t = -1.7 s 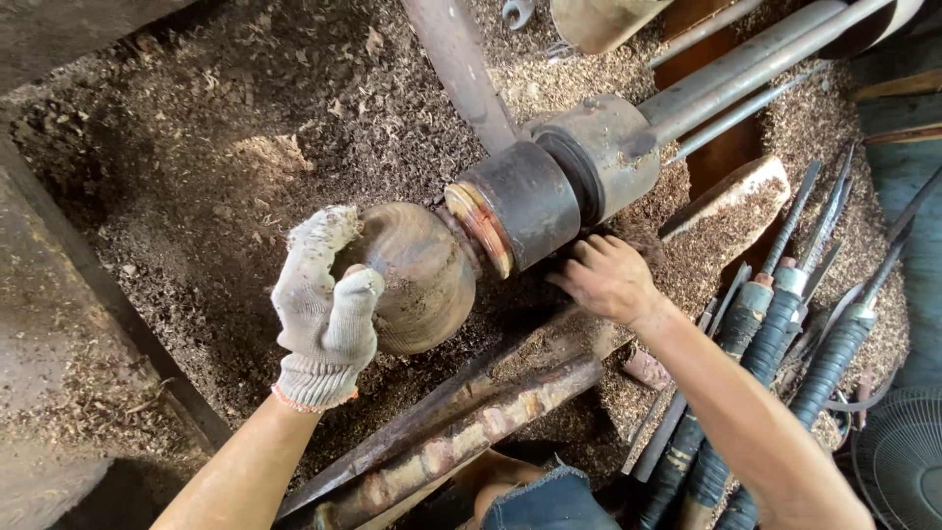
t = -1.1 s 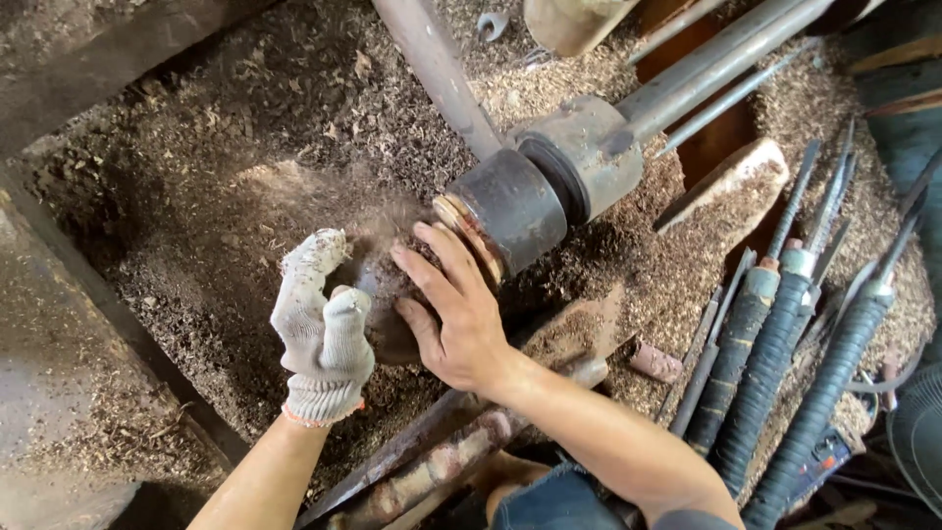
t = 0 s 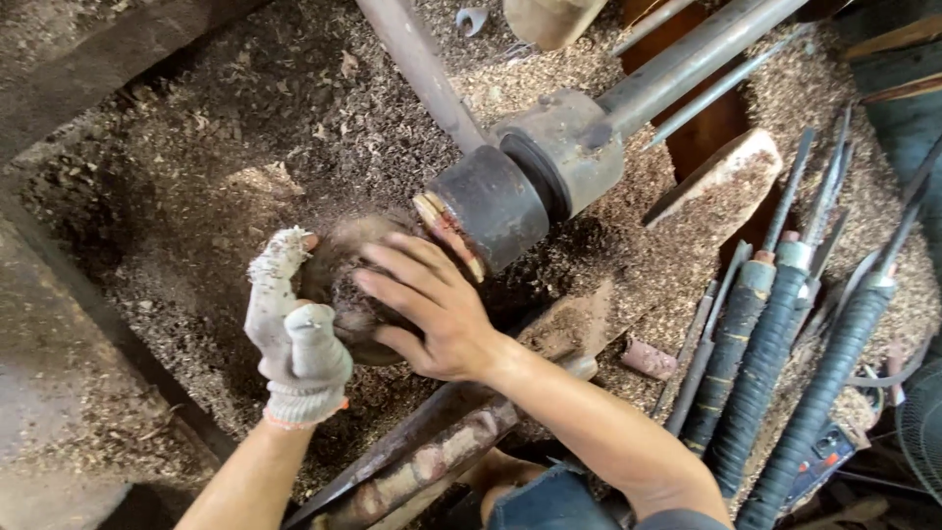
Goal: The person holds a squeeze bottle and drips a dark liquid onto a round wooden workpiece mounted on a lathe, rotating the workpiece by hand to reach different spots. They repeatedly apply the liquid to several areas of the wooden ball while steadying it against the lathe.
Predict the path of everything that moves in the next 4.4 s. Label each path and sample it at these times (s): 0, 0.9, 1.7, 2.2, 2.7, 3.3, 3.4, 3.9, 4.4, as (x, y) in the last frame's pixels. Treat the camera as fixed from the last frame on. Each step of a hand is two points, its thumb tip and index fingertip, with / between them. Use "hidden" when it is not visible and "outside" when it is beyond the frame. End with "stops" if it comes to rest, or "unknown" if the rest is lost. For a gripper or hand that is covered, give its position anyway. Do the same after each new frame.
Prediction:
round wooden workpiece: (368, 287) (379, 283) (386, 282) (385, 288) (399, 292) (393, 290) (392, 292) (385, 289) (380, 288)
left hand: (301, 306)/(309, 241) (343, 299)/(333, 295) (337, 289)/(317, 247) (338, 292)/(329, 242) (307, 299)/(299, 248) (341, 302)/(351, 300) (341, 297)/(350, 293) (353, 287)/(342, 248) (343, 292)/(331, 246)
right hand: (371, 332)/(361, 274) (374, 273)/(372, 216) (378, 311)/(383, 218) (376, 341)/(383, 250) (419, 398)/(459, 327) (447, 330)/(467, 267) (432, 330)/(442, 273) (451, 305)/(447, 274) (423, 342)/(429, 293)

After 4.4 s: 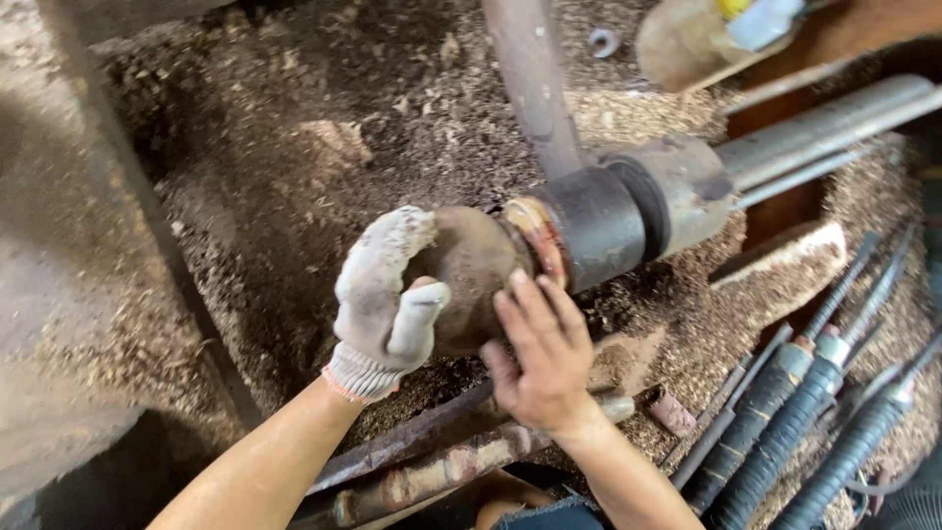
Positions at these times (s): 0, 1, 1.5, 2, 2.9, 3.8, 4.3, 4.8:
round wooden workpiece: (461, 278) (457, 281) (471, 283) (465, 284) (472, 282) (471, 294) (487, 277) (494, 268)
small white squeeze bottle: (762, 22) (762, 22) (762, 22) (762, 22) (762, 22) (762, 22) (708, 177) (656, 322)
left hand: (431, 277)/(421, 224) (418, 272)/(415, 226) (418, 271)/(419, 226) (429, 275)/(423, 230) (429, 278)/(426, 234) (466, 294)/(431, 230) (502, 344)/(449, 236) (499, 318)/(455, 236)
right hand: (487, 343)/(506, 293) (457, 334)/(473, 240) (659, 353)/(662, 325) (546, 283)/(524, 238) (564, 292)/(554, 256) (806, 112)/(818, 75) (813, 35)/(822, 19) (631, 340)/(668, 306)

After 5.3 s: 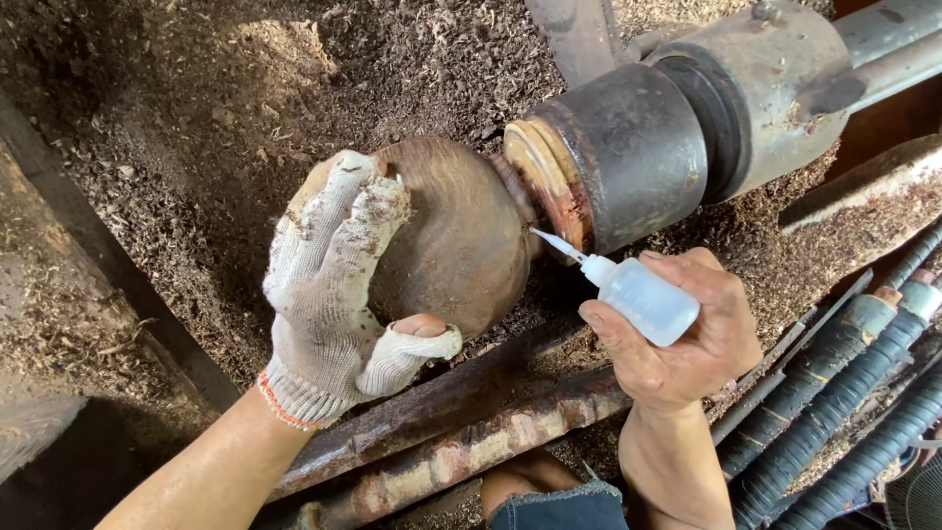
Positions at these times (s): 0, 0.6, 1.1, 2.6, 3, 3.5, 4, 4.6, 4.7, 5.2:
round wooden workpiece: (443, 238) (440, 238) (436, 243) (413, 253) (405, 256) (397, 256) (387, 259) (392, 255) (390, 256) (402, 252)
small white squeeze bottle: (646, 300) (643, 297) (673, 300) (584, 340) (582, 343) (572, 340) (562, 334) (557, 326) (568, 334) (561, 323)
left hand: (455, 327)/(393, 198) (458, 334)/(392, 198) (440, 298)/(376, 174) (332, 214)/(349, 172) (331, 218)/(342, 160) (311, 222)/(324, 171) (305, 220)/(320, 168) (314, 219)/(321, 166) stops
right hand: (590, 311)/(655, 267) (589, 306)/(657, 257) (644, 327)/(675, 274) (545, 363)/(604, 298) (538, 364)/(601, 295) (533, 360)/(596, 298) (526, 357)/(583, 299) (521, 350)/(581, 285) (533, 357)/(591, 297) (517, 343)/(575, 278)

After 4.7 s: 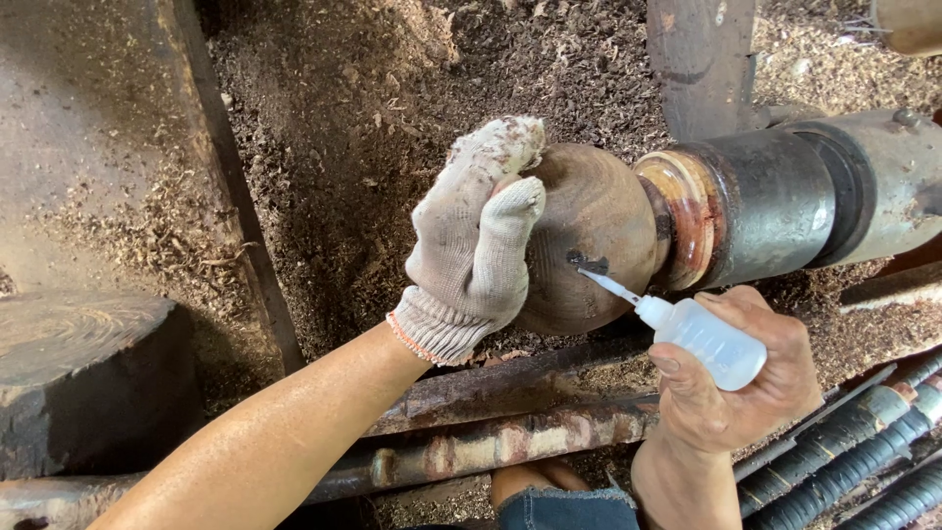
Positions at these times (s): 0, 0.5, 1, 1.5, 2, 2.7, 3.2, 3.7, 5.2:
round wooden workpiece: (574, 237) (575, 237) (586, 241) (587, 238) (576, 239) (508, 237) (506, 237) (590, 245) (550, 257)
small white squeeze bottle: (709, 342) (713, 329) (745, 344) (750, 343) (770, 340) (777, 329) (760, 323) (758, 313) (270, 203)
left hand: (525, 188)/(528, 148) (523, 186)/(523, 143) (529, 193)/(526, 143) (523, 196)/(514, 139) (496, 206)/(499, 140) (355, 275)/(376, 220) (333, 295)/(360, 234) (474, 254)/(504, 147) (316, 202)/(258, 143)
right hand: (666, 356)/(723, 316) (666, 338)/(721, 295) (708, 348)/(748, 313) (714, 350)/(747, 319) (733, 351)/(761, 315) (744, 334)/(769, 303) (721, 326)/(757, 297) (722, 311)/(752, 288) (628, 300)/(621, 258)

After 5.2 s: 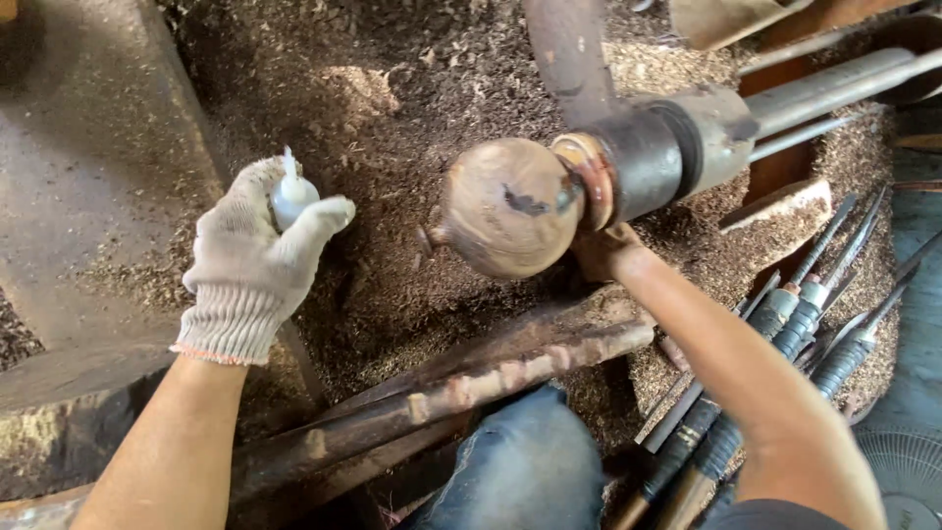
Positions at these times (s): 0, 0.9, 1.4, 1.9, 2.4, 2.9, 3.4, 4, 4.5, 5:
round wooden workpiece: (509, 208) (509, 208) (503, 203) (508, 200) (503, 196) (531, 196) (596, 181) (557, 193) (544, 196) (554, 187)
small white squeeze bottle: (294, 202) (263, 177) (276, 183) (273, 184) (282, 185) (269, 174) (252, 186) (377, 264) (480, 250) (497, 247)
left hand: (333, 193)/(275, 160) (312, 184)/(282, 164) (321, 195)/(297, 166) (323, 199)/(302, 184) (324, 199)/(301, 173) (305, 189)/(286, 164) (280, 197)/(267, 174) (425, 284)/(343, 194) (530, 277)/(486, 203) (533, 269)/(497, 194)
right hand: (567, 257)/(552, 226) (597, 192)/(593, 182) (506, 174)/(506, 129) (438, 220)/(441, 175) (524, 170)/(510, 135) (377, 249)/(381, 168) (592, 281)/(627, 192) (566, 295)/(596, 241) (569, 279)/(584, 240) (566, 270)/(581, 237)

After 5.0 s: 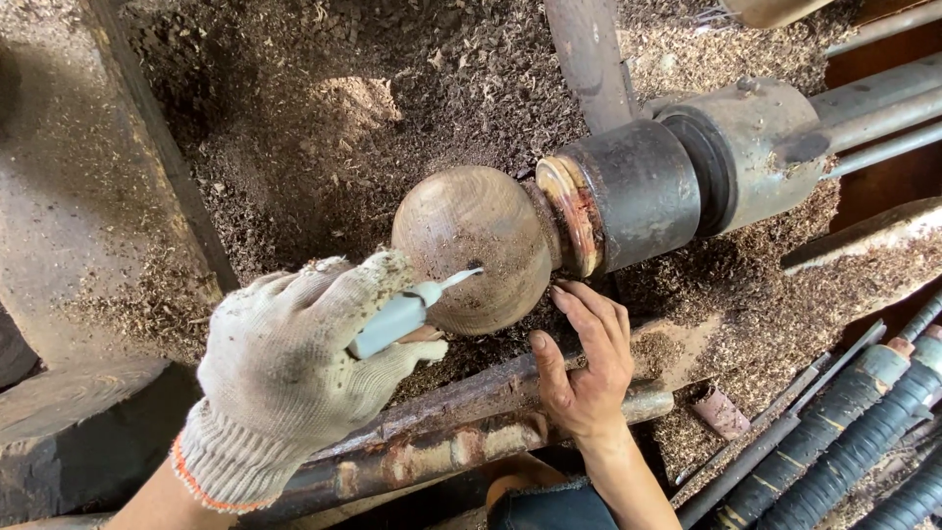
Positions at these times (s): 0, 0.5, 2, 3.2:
round wooden workpiece: (473, 249) (477, 250) (489, 240) (492, 239)
small white squeeze bottle: (389, 324) (381, 322) (512, 296) (523, 271)
left hand: (440, 348)/(394, 261) (433, 348)/(389, 263) (524, 311)/(516, 237) (535, 294)/(523, 224)
right hand: (532, 330)/(560, 289) (551, 317)/(551, 316) (529, 321)/(533, 302) (526, 324)/(529, 310)

